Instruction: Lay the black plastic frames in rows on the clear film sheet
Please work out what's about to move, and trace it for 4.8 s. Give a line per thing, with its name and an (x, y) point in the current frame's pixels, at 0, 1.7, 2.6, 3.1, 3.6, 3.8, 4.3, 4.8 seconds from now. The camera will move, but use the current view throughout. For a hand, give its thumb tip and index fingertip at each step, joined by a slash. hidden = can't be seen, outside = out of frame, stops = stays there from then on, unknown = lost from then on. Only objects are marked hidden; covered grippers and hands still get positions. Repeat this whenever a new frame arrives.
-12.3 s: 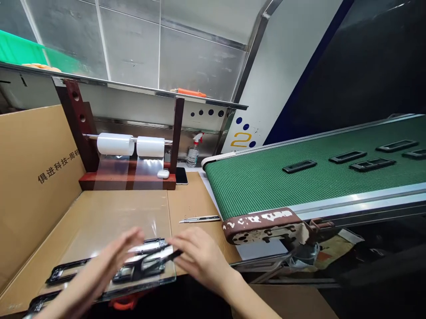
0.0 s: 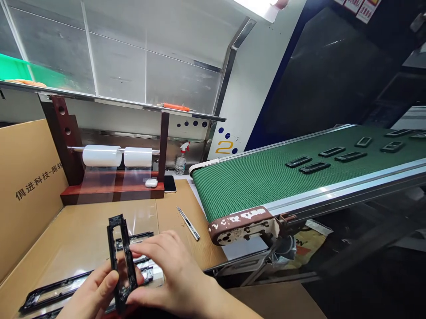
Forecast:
black plastic frame: (122, 261) (135, 266) (138, 288) (113, 265) (96, 249) (91, 242) (88, 257) (79, 260)
left hand: (114, 264)/(131, 263) (132, 274)/(139, 255) unknown
right hand: (122, 310)/(131, 251) (183, 231)/(179, 229) (162, 308)/(164, 274) outside (102, 271)/(109, 250) (97, 253)/(100, 238) (96, 265)/(94, 249) (89, 267)/(90, 250)

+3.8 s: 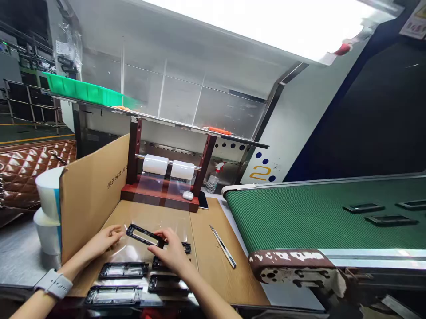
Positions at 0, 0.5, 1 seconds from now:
black plastic frame: (146, 237) (138, 249) (132, 250)
right hand: (150, 248)/(152, 235) (145, 259)/(145, 244) (138, 259)/(140, 243)

